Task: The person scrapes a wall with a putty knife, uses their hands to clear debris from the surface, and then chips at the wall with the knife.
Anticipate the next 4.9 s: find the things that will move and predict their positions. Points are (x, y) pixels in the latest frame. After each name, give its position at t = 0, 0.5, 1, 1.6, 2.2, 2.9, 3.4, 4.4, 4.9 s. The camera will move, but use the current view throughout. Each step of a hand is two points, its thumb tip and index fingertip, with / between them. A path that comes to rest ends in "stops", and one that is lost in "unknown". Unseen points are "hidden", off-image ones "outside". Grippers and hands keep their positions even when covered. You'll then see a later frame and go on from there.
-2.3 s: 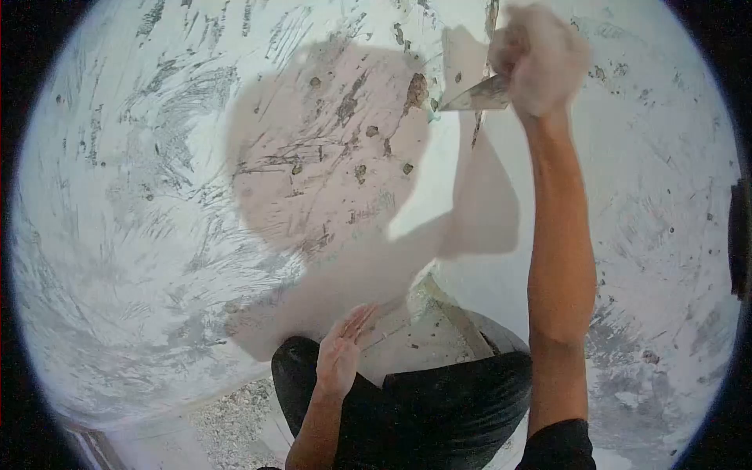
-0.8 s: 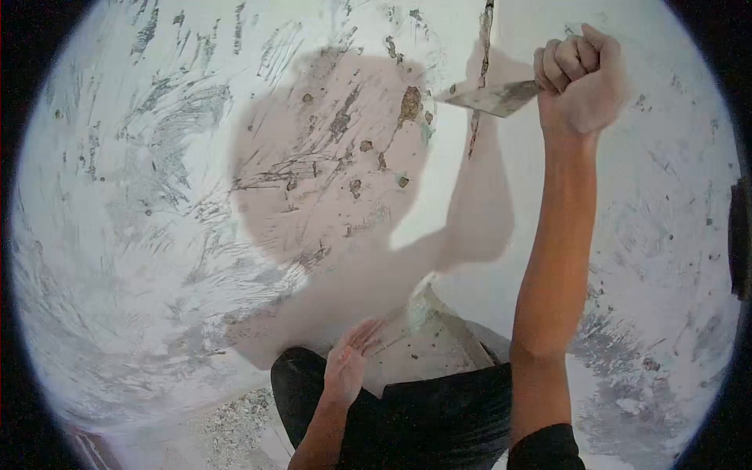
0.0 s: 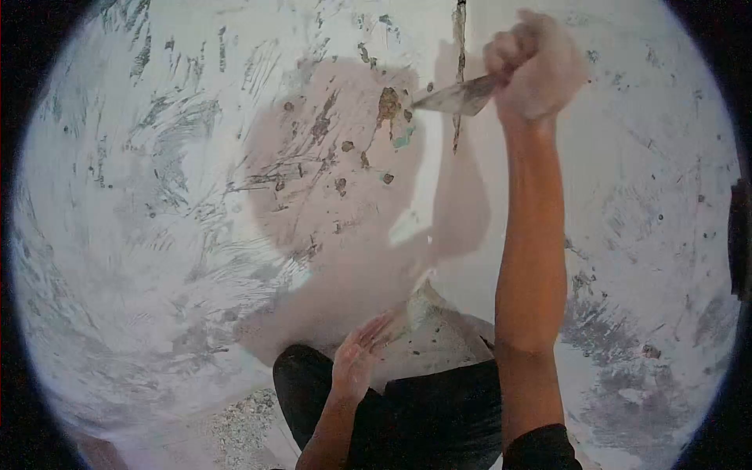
putty knife with wooden handle: (472, 93) (445, 102) (445, 107) (436, 194) (343, 241) hidden hidden (372, 217) (383, 210)
right hand: (528, 20)/(526, 51) (513, 18)/(501, 35) (507, 32)/(504, 53) (465, 212)/(463, 218) (293, 308)/(295, 300) (336, 269)/(338, 263) (329, 277)/(337, 271) (335, 294)/(334, 286) (349, 296)/(356, 300)

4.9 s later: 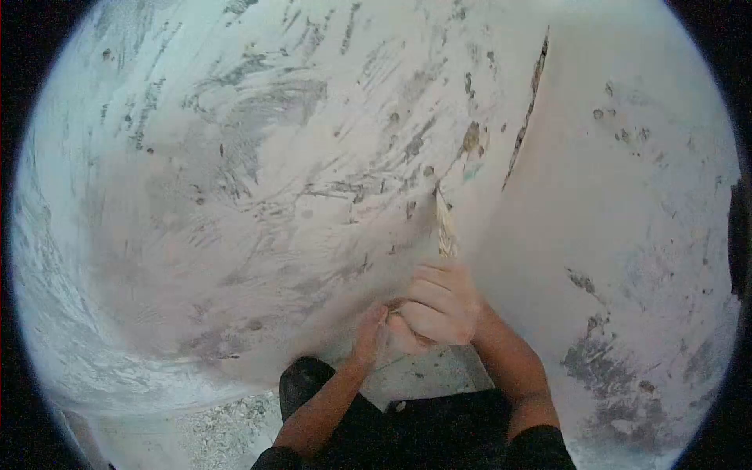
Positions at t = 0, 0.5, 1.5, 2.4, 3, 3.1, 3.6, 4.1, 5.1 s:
putty knife with wooden handle: (447, 240) (486, 244) (566, 210) (482, 252) (536, 244) (479, 247) (460, 310) (416, 326) (425, 353)
left hand: (394, 313)/(404, 306) (386, 305)/(408, 298) (381, 305)/(405, 297) (377, 301)/(405, 299) (377, 303)/(408, 303) (377, 304)/(410, 305) (390, 306)/(416, 302) (401, 308)/(408, 300) (421, 344)/(422, 306)
right hand: (400, 320)/(408, 325) (474, 313)/(472, 307) (639, 190)/(625, 220) (569, 254)/(545, 274) (599, 278)/(567, 290) (564, 263)/(528, 279) (526, 331)/(488, 335) (438, 373)/(443, 360) (439, 404)/(436, 387)

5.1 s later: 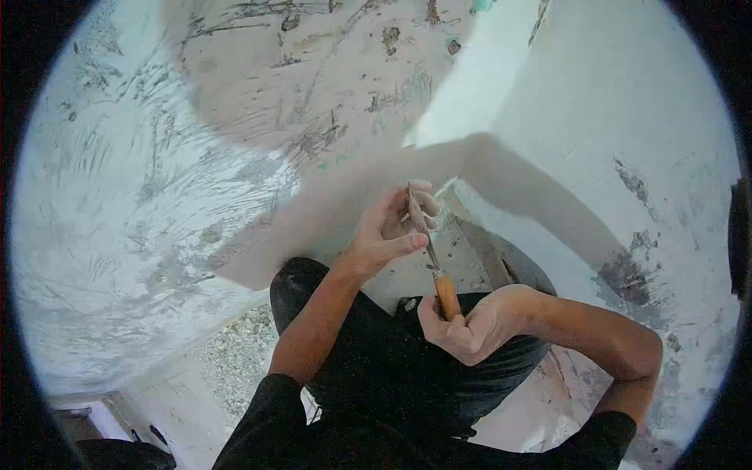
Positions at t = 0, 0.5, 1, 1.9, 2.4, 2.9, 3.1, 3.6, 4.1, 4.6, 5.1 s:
putty knife with wooden handle: (431, 253) (488, 227) (498, 233) (587, 81) (511, 89) (485, 76) (475, 79) (473, 77) (464, 71) (508, 121) (553, 72)
left hand: (425, 240)/(426, 186) (472, 229)/(445, 154) outside (155, 320)/(144, 274) (309, 193)/(342, 88) (254, 213)/(289, 97) (241, 213)/(280, 103) (216, 230)/(269, 107) (202, 251)/(251, 132) (213, 231)/(262, 130) (246, 211)/(299, 129)
right hand: (449, 323)/(445, 302) (497, 274)/(512, 231) (492, 264)/(497, 250) (561, 111)/(562, 112) (498, 119)/(493, 118) (487, 118)/(478, 122) (561, 177)/(541, 168) (511, 131)/(491, 126) (456, 111)/(458, 115) (510, 174)/(511, 152) (573, 132)/(569, 113)

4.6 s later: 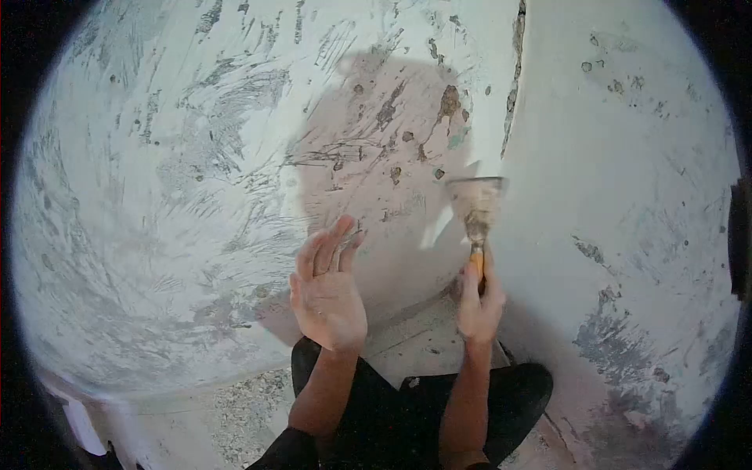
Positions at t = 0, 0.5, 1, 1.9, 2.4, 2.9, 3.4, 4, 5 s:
putty knife with wooden handle: (477, 223) (503, 182) (534, 201) (476, 194) (626, 283) (466, 241) (485, 301) (471, 302) (474, 195)
left hand: (287, 277)/(321, 228) (307, 270)/(340, 231) (310, 275)/(345, 234) (308, 275)/(343, 235) (307, 273)/(337, 231) (440, 228)/(421, 191) (503, 305)/(487, 257) (489, 328)/(466, 270) (367, 324)/(342, 254)
right hand: (478, 261)/(481, 246) (518, 223)/(518, 210) (513, 243)/(533, 229) (496, 250)/(509, 241) (548, 271)/(559, 267) (465, 284)/(465, 280) (472, 338)/(475, 330) (448, 348)/(443, 350) (494, 240)/(495, 231)

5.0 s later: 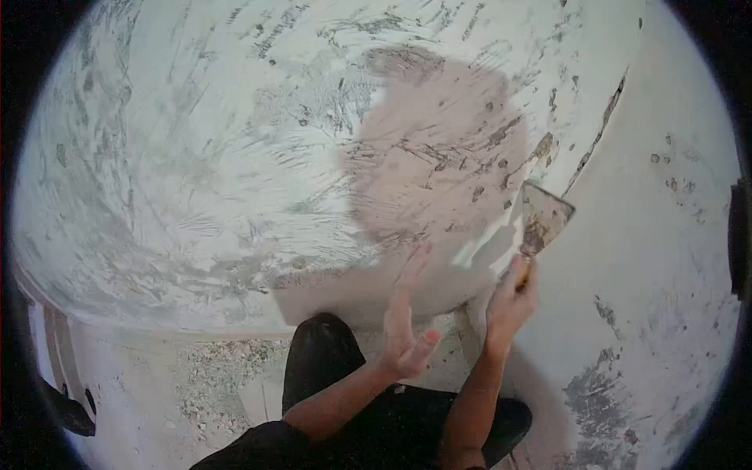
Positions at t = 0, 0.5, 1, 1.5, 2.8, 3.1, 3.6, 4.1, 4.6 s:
putty knife with wooden handle: (536, 235) (570, 256) (574, 248) (497, 280) (481, 277) (518, 222) (454, 337) (445, 308) (613, 148)
left hand: (434, 328)/(417, 252) (442, 302)/(439, 251) (431, 301)/(427, 262) (430, 301)/(430, 269) (397, 300)/(409, 268) (399, 304)/(413, 269) (447, 313)/(459, 293) (424, 284)/(437, 284) (432, 283)/(459, 288)
right hand: (543, 279)/(543, 271) (541, 267)/(544, 261) (543, 257)/(542, 252) (499, 301)/(477, 301) (497, 292)/(472, 294) (518, 248)/(493, 249) (483, 360)/(473, 345) (480, 322)/(469, 321) (681, 116)/(677, 158)

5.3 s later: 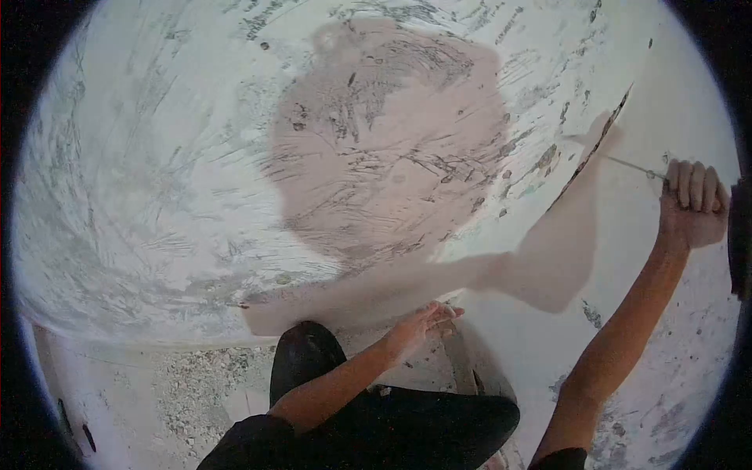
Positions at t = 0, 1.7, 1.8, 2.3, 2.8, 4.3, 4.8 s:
putty knife with wooden handle: (644, 170) (582, 261) (542, 273) (499, 224) (491, 236) (494, 234) (508, 232)
left hand: (433, 302)/(452, 318) (428, 297)/(449, 309) (418, 290)/(439, 302) (427, 287)/(433, 295) (408, 282)/(425, 293) (404, 285)/(423, 299) (401, 281)/(421, 295)
right hand: (709, 176)/(698, 204) (653, 292)/(628, 307) (543, 337)/(534, 336) (396, 342)/(406, 324) (441, 303)/(437, 294) (503, 289)/(494, 281) (530, 279)/(527, 285)

